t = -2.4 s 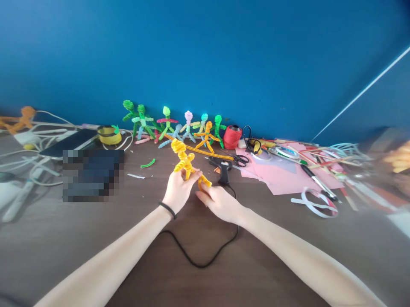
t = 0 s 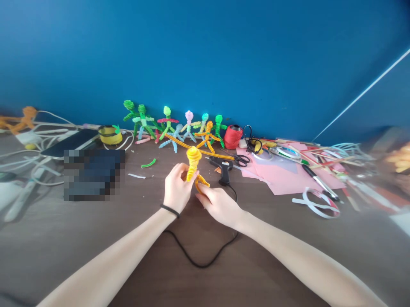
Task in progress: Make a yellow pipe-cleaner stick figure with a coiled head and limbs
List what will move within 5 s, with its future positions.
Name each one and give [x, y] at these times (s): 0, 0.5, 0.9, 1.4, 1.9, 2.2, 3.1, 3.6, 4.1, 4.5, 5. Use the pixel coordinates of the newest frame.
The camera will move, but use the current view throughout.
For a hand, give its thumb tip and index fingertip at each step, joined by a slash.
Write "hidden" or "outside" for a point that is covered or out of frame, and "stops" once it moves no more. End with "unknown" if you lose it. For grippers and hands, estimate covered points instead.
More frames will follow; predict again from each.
left hand: [197, 172]/[194, 176] [204, 175]/[203, 174] [204, 173]/[200, 170] [198, 175]/[193, 177] [206, 174]/[203, 172] [202, 171]/[204, 174] [203, 172]/[197, 172] [199, 179]/[200, 176] [207, 177]/[205, 173] [205, 176]/[202, 173] [200, 176]/[196, 177]
right hand: [199, 194]/[195, 191] [212, 176]/[210, 182] [207, 183]/[202, 188] [201, 191]/[202, 194] [214, 176]/[212, 181] [213, 176]/[210, 182] [201, 192]/[198, 191] [206, 184]/[203, 187] [214, 174]/[212, 180] [211, 181]/[208, 189] [202, 191]/[202, 199]

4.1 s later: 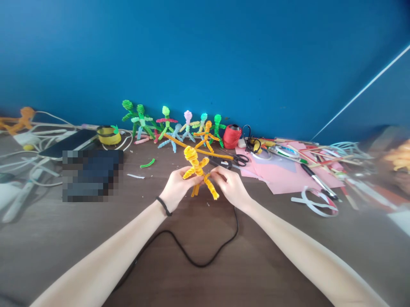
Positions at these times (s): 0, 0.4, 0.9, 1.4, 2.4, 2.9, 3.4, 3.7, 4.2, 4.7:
left hand: [206, 177]/[203, 173] [204, 176]/[201, 172] [199, 176]/[195, 177] [205, 177]/[204, 176] [206, 178]/[205, 174] [204, 175]/[205, 169] [205, 177]/[204, 175] [203, 174]/[199, 172] [199, 180]/[195, 175] [198, 184]/[197, 184]
right hand: [213, 173]/[211, 180] [210, 181]/[207, 189] [201, 191]/[201, 199] [213, 173]/[211, 178] [213, 175]/[208, 176] [211, 178]/[209, 180] [210, 184]/[207, 186] [205, 182]/[208, 194] [203, 185]/[205, 196] [212, 175]/[210, 180]

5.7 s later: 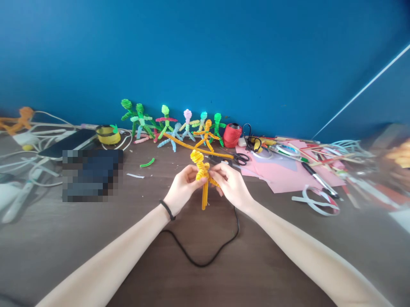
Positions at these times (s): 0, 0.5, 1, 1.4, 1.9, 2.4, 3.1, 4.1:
right hand: [212, 172]/[211, 176] [209, 181]/[204, 178] stops

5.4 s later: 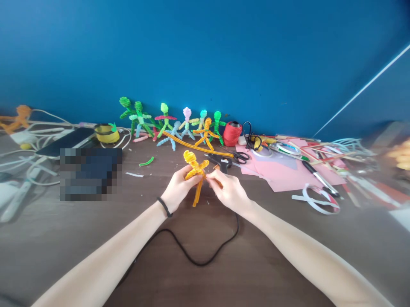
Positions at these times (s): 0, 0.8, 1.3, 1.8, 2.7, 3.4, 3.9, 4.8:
left hand: [203, 175]/[204, 170] [206, 177]/[205, 177] [207, 177]/[206, 176] [206, 177]/[206, 172] [205, 178]/[206, 176] [197, 173]/[199, 172] [194, 169]/[196, 164] [202, 176]/[206, 172]
right hand: [210, 180]/[207, 182] [210, 182]/[208, 186] [211, 182]/[208, 186] [209, 180]/[210, 181] [209, 183]/[209, 187] [206, 189]/[205, 185] [210, 182]/[202, 176] [208, 181]/[204, 183]

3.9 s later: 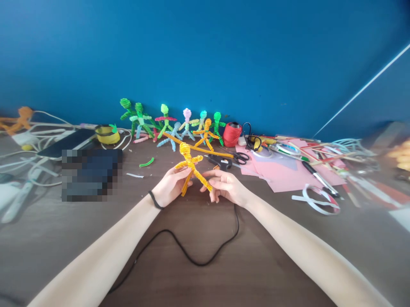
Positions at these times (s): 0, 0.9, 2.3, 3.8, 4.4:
yellow pipe-cleaner stick figure: [192, 167] [199, 170] [218, 170] [223, 167] [222, 166]
left hand: [194, 170]/[196, 165] [202, 177]/[206, 172] [212, 184]/[209, 190] [207, 183]/[207, 181] [200, 145]/[203, 147]
right hand: [210, 183]/[202, 177] [208, 181]/[204, 184] [219, 169]/[215, 179] [223, 165]/[222, 169] [220, 165]/[221, 170]

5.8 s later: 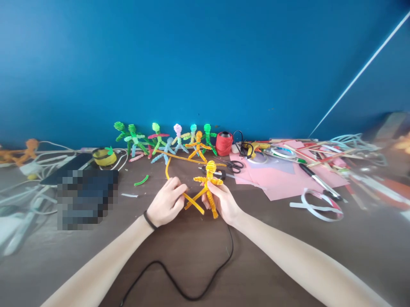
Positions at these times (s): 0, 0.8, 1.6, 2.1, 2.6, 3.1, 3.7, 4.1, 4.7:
yellow pipe-cleaner stick figure: [208, 184] [201, 194] [198, 195] [201, 188] [203, 185] [204, 184] [206, 182] stops
long yellow pipe cleaner: [175, 186] [165, 175] [165, 180] [169, 182] [171, 182] [171, 183] [173, 183] [174, 179] [175, 190]
left hand: [184, 194]/[187, 198] [183, 189]/[181, 196] [185, 191]/[184, 197] [189, 196]/[190, 201] [193, 198]/[194, 201] [190, 196]/[195, 200] [188, 190]/[196, 201] [190, 194]/[188, 192] [198, 203]/[200, 203]
right hand: [208, 182]/[203, 186] [199, 199]/[199, 196] [196, 204]/[200, 191] [198, 198]/[200, 187] [200, 192]/[201, 186] [201, 193]/[201, 185] [201, 190]/[203, 181] [197, 192]/[200, 183] [200, 188]/[204, 179]

